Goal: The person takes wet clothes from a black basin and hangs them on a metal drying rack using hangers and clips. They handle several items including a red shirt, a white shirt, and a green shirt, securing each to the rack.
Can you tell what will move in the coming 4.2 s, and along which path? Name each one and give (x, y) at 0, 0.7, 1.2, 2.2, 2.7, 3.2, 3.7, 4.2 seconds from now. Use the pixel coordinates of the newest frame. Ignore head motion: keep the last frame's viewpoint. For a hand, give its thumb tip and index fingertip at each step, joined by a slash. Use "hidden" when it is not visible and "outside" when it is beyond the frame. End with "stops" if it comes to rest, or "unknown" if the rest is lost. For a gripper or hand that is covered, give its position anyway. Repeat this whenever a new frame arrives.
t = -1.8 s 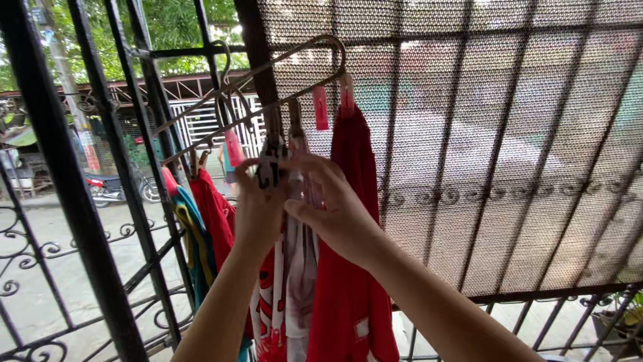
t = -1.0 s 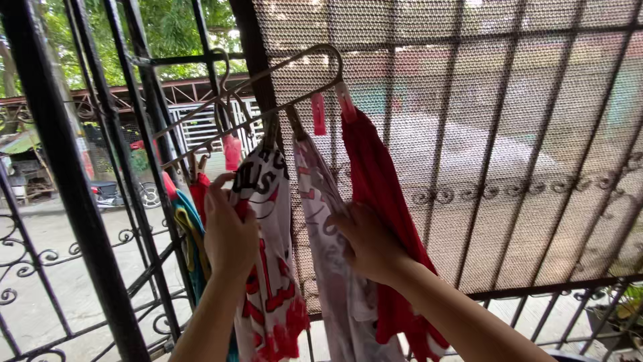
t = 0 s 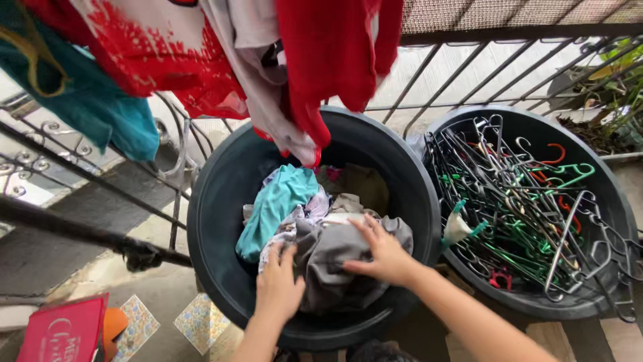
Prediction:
mint green shirt: (276, 208) (276, 208) (276, 208) (274, 207) (365, 223) (339, 214) (344, 201) (332, 202)
large gray garment: (332, 263) (329, 267) (331, 271) (329, 282) stops
cream garment: (345, 208) (345, 208) (345, 208) (333, 201) (360, 231) stops
pale lilac patterned garment: (284, 239) (290, 239) (283, 255) (280, 264) stops
left hand: (298, 279)/(293, 247) (295, 253)/(291, 228) (295, 290)/(300, 265) (276, 242)/(274, 229) (377, 254)/(371, 231) (285, 218)/(271, 193) (317, 218)/(311, 177) (282, 198)/(278, 182)
right hand: (349, 267)/(352, 221) (358, 292)/(365, 290) (358, 295)/(345, 288) (348, 256)/(347, 255) (350, 253)/(346, 243) (374, 213)/(376, 202) (375, 177)/(361, 186) (394, 179)/(383, 156)

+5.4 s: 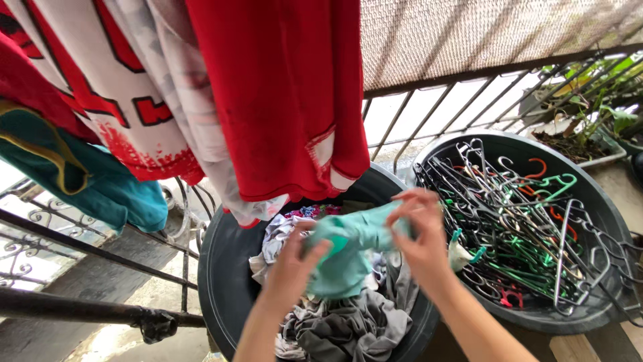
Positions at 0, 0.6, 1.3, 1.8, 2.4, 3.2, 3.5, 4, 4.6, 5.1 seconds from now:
mint green shirt: (347, 249) (334, 250) (339, 247) (337, 240) (335, 270) outside outside outside outside outside
left hand: (326, 248)/(322, 234) (287, 272)/(290, 241) (292, 257)/(297, 237) (285, 264)/(296, 236) (298, 266)/(293, 268) unknown
right hand: (390, 238)/(387, 230) (392, 254)/(362, 227) (389, 233)/(376, 221) (404, 226)/(385, 209) (355, 243)/(374, 236) unknown

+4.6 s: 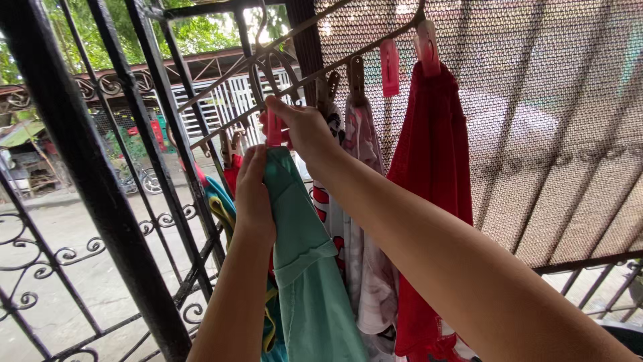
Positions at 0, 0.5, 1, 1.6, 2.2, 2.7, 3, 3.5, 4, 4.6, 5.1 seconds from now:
mint green shirt: (306, 261) (306, 257) (301, 262) (312, 289) (312, 257) (356, 271) (360, 276) (334, 287) (334, 313) (332, 315) (302, 241)
left hand: (256, 153)/(269, 145) (258, 137)/(261, 139) (267, 169)/(278, 169) (266, 191)/(292, 196) (293, 269)/(271, 258) (403, 318)/(360, 236) (364, 327)/(325, 246) (340, 332)/(301, 272) (339, 276)/(321, 252) (299, 307)/(286, 256) outside
right hand: (271, 100)/(264, 121) (265, 99)/(266, 124) (268, 191)/(296, 150) (344, 262)/(306, 199) (365, 116)/(352, 115) (397, 98)/(377, 113) (377, 115)/(358, 137) (374, 125)/(356, 143) (328, 193)/(355, 192) (335, 205)/(339, 199) (346, 334)/(334, 327)

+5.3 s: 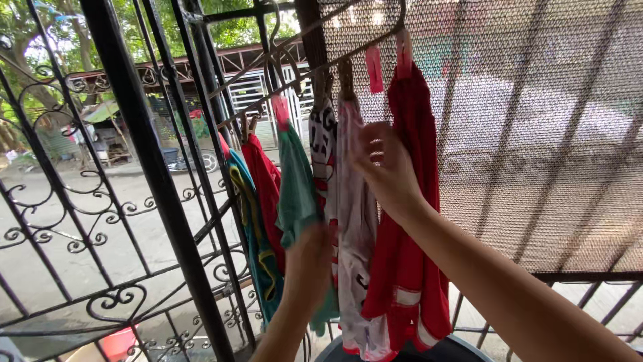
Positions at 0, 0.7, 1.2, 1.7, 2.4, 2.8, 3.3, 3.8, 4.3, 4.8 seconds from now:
white and red printed jersey: (323, 171) (351, 221) (317, 291) stops
white shirt with faint gray print: (357, 226) (408, 241) (358, 290) stops
red shirt with white stripe: (410, 221) (465, 194) (410, 186) (395, 294) stops
left hand: (324, 244)/(327, 243) (360, 246)/(338, 223) outside outside outside outside outside outside outside outside
right hand: (345, 160)/(354, 146) (407, 218)/(410, 192) (442, 318)/(402, 301) outside outside outside outside outside outside outside

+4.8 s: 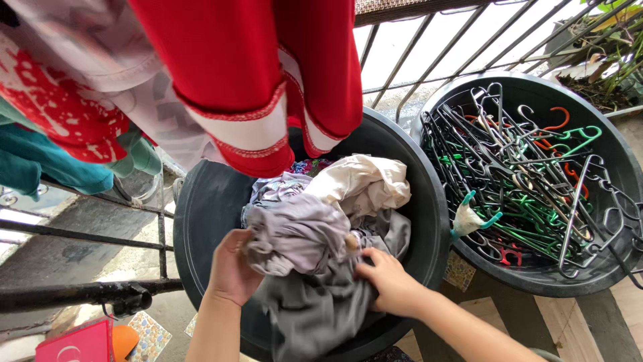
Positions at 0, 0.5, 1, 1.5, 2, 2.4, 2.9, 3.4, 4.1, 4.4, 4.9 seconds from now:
large gray garment: (316, 307) (330, 288) (294, 209) (305, 196) (305, 196) (305, 196) (305, 196) (293, 214) (292, 238) (315, 239) (307, 273)
cream garment: (362, 183) (362, 183) (362, 183) (362, 183) (362, 183) (372, 178) (358, 209) (347, 269) (389, 265) stops
pale lilac patterned garment: (293, 236) (283, 234) (220, 195) (254, 210) (254, 210) (254, 210) (254, 210) (254, 210) (254, 210) (254, 210) (264, 222)
small gray garment: (387, 233) (387, 233) (387, 233) (349, 283) (310, 277) (265, 250) (333, 250) (333, 250) hidden hidden hidden
olive green bra: (361, 177) (361, 177) (361, 177) (361, 177) (361, 177) (361, 177) (361, 177) (361, 177) (348, 205) (354, 238) (348, 235)
left hand: (249, 228)/(268, 222) (235, 232)/(253, 224) (210, 213)/(224, 198) (299, 297)/(297, 283) (306, 290)/(289, 249) (232, 261)/(221, 230) (326, 261)/(327, 249) (296, 245)/(293, 220) (329, 283)/(309, 285) (319, 231)/(314, 182) (289, 270)/(291, 252)
right hand: (371, 310)/(353, 273) (368, 258)/(360, 251) (335, 161)/(315, 159) (377, 280)/(363, 246) (312, 264)/(303, 269) (346, 212)/(356, 192) (349, 243)/(349, 241) (354, 290)/(366, 296) (356, 219)/(350, 207) (358, 272)/(351, 267) (342, 250)/(347, 232)

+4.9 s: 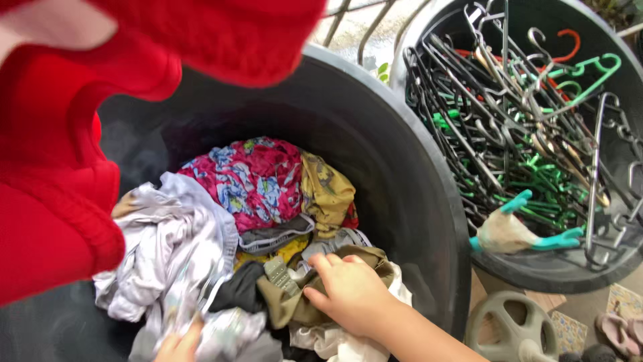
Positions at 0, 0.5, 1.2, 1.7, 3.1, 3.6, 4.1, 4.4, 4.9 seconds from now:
large gray garment: (256, 350) hidden hidden outside stops
pale lilac patterned garment: (171, 266) (167, 264) (167, 264) (175, 277) (158, 271) (154, 269) (176, 264) stops
olive green bra: (316, 287) (316, 244) (316, 244) (316, 244) (316, 244) (316, 244) (316, 244) (316, 244) hidden
small lavender-white garment: (196, 206) (196, 206) (196, 206) (146, 215) (188, 234) (177, 263) hidden hidden hidden
left hand: (229, 333)/(229, 298) (224, 305)/(222, 277) (215, 320)/(216, 294) (223, 359)/(220, 326) (209, 305)/(212, 287) (212, 301)/(215, 296) (270, 295)/(261, 212) (339, 354)/(303, 307) outside
right hand: (309, 294)/(312, 260) (313, 232)/(274, 187) (258, 230)/(255, 220) (235, 254)/(223, 223) (247, 254)/(241, 246) (226, 250)/(227, 236) (294, 261)/(272, 219) outside/(259, 270) unknown

